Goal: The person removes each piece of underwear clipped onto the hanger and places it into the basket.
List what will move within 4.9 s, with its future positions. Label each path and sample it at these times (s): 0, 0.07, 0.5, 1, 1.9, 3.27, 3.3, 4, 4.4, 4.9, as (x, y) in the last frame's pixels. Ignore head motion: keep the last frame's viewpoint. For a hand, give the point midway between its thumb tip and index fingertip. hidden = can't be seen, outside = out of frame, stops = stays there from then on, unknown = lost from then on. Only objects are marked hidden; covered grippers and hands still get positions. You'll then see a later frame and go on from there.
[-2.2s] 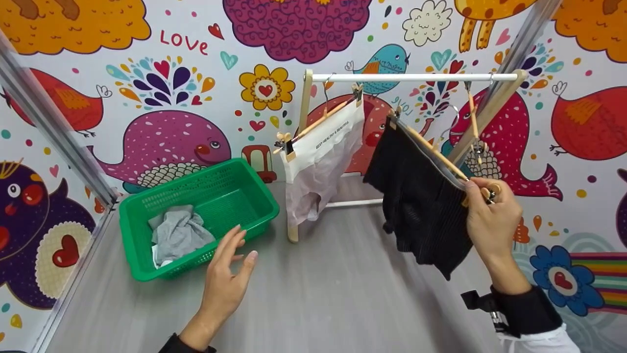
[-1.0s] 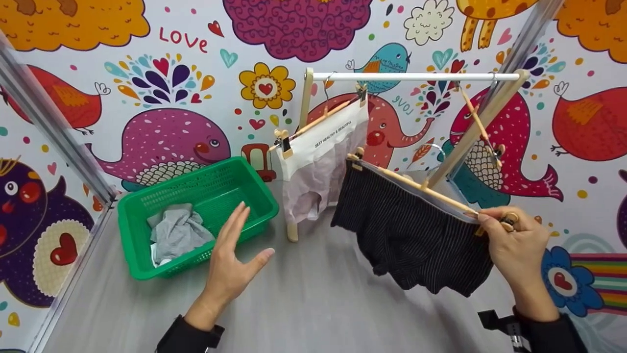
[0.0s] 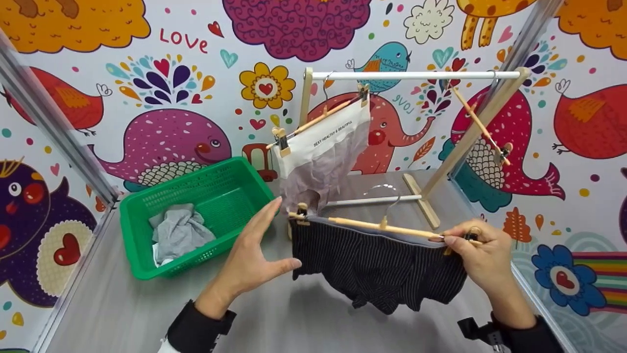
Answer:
black striped boxer shorts: (377, 267) (375, 267) (363, 280) (355, 284) (343, 281) (326, 288) (322, 290) (294, 302) stops
wooden clip hanger: (382, 227) (379, 229) (363, 240) (352, 246) (346, 243) (348, 238) (348, 238) (349, 240) stops
left hand: (290, 233) (292, 234) (302, 237) (307, 255) (302, 259) (304, 256) stops
right hand: (447, 240) (443, 241) (425, 246) (413, 249) (407, 235) (410, 227) (410, 227) (393, 236) (385, 245) (388, 249)

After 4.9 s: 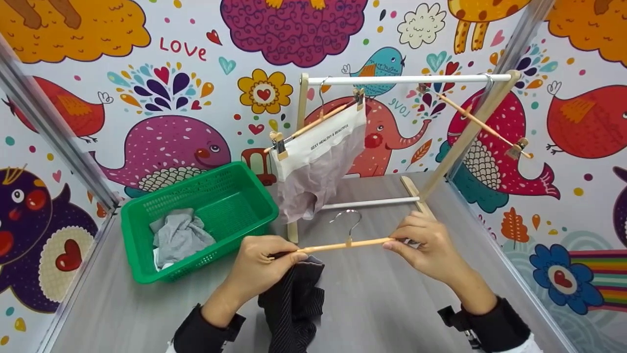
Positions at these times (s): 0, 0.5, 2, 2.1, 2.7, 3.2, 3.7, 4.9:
wooden clip hanger: (349, 244) (351, 244) (357, 242) (357, 241) (360, 237) (373, 219) (385, 203) (412, 175)
left hand: (306, 261) (304, 252) (294, 247) (293, 247) (290, 248) (296, 265) (296, 285) (290, 308)
right hand: (385, 250) (389, 250) (396, 251) (395, 251) (400, 249) (409, 238) (421, 227) (448, 206)

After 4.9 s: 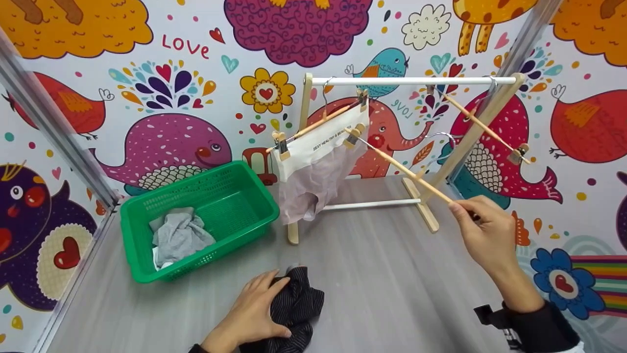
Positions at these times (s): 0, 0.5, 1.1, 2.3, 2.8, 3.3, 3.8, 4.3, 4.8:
black striped boxer shorts: (292, 312) (293, 312) (293, 313) (295, 315) (294, 315) (291, 313) (288, 309) (283, 305) (267, 286)
wooden clip hanger: (415, 177) (421, 169) (429, 162) (431, 127) (432, 115) (429, 122) (428, 123) (432, 123) (434, 126)
left hand: (289, 309) (286, 314) (283, 320) (281, 319) (281, 318) (280, 314) (277, 306) (272, 302) (253, 285)
right hand: (451, 209) (458, 203) (466, 193) (460, 152) (457, 140) (451, 143) (448, 146) (448, 150) (452, 161)

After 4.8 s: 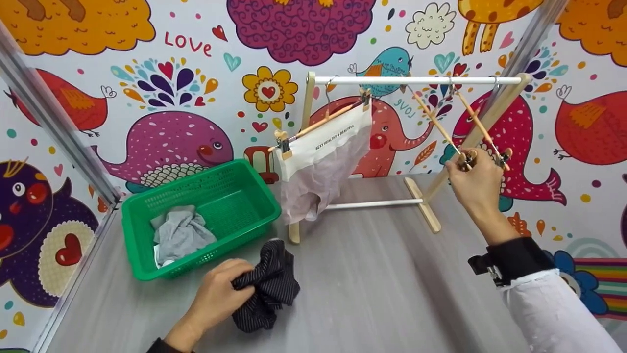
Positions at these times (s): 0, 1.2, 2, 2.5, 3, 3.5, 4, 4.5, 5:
black striped boxer shorts: (267, 285) (223, 225) (205, 202) (212, 204) (222, 203) (225, 214) stops
left hand: (254, 284) (201, 220) (182, 197) (188, 198) (201, 195) (211, 197) (207, 200) (216, 212) (227, 230)
right hand: (455, 161) (452, 187) (434, 210) (408, 208) (381, 206) (366, 206) (349, 201) (332, 195) (313, 178)

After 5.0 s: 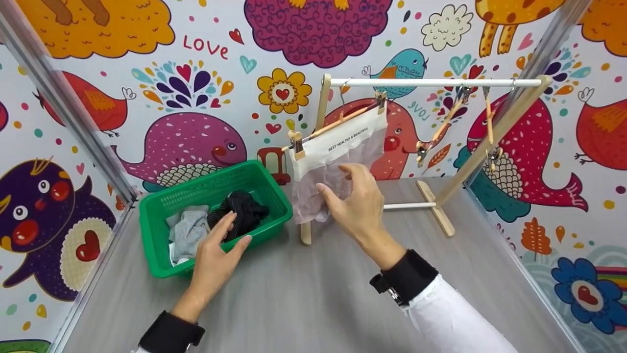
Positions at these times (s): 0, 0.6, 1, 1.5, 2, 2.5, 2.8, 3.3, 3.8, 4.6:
pink underwear with white waistband: (334, 160) (334, 160) (334, 160) (334, 160) (353, 131) (344, 183) (350, 181) (361, 182) (360, 175) (376, 180)
wooden clip hanger: (340, 121) (340, 121) (340, 121) (340, 121) (344, 122) (353, 126) (355, 127) (359, 128) (357, 126) (382, 133)
left hand: (241, 230) (249, 243) (253, 245) (252, 249) (249, 254) (249, 258) (250, 261) (252, 263) (256, 263) (260, 242)
right hand: (328, 180) (299, 158) (299, 147) (291, 144) (324, 142) (356, 146) (367, 146) (389, 148) (385, 147) (419, 162)

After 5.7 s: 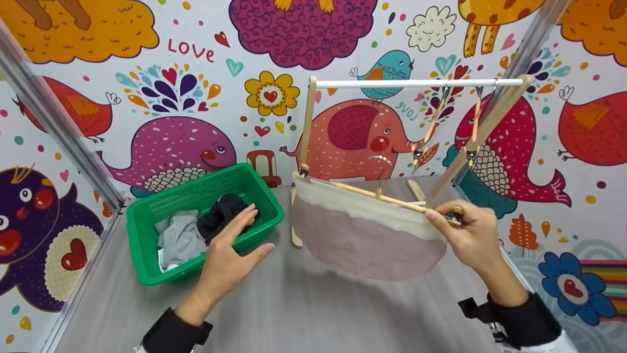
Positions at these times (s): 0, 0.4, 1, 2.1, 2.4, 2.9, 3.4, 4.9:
pink underwear with white waistband: (368, 233) (359, 259) (355, 270) (338, 280) (336, 280) (334, 276) (333, 279) (283, 314)
wooden clip hanger: (378, 196) (373, 217) (362, 235) (347, 242) (345, 240) (346, 236) (348, 238) (358, 239)
left hand: (265, 233) (269, 226) (294, 233) (301, 255) (300, 255) (301, 252) (302, 251) (313, 254)
right hand: (429, 218) (426, 234) (419, 245) (401, 247) (400, 243) (402, 236) (403, 236) (392, 247)

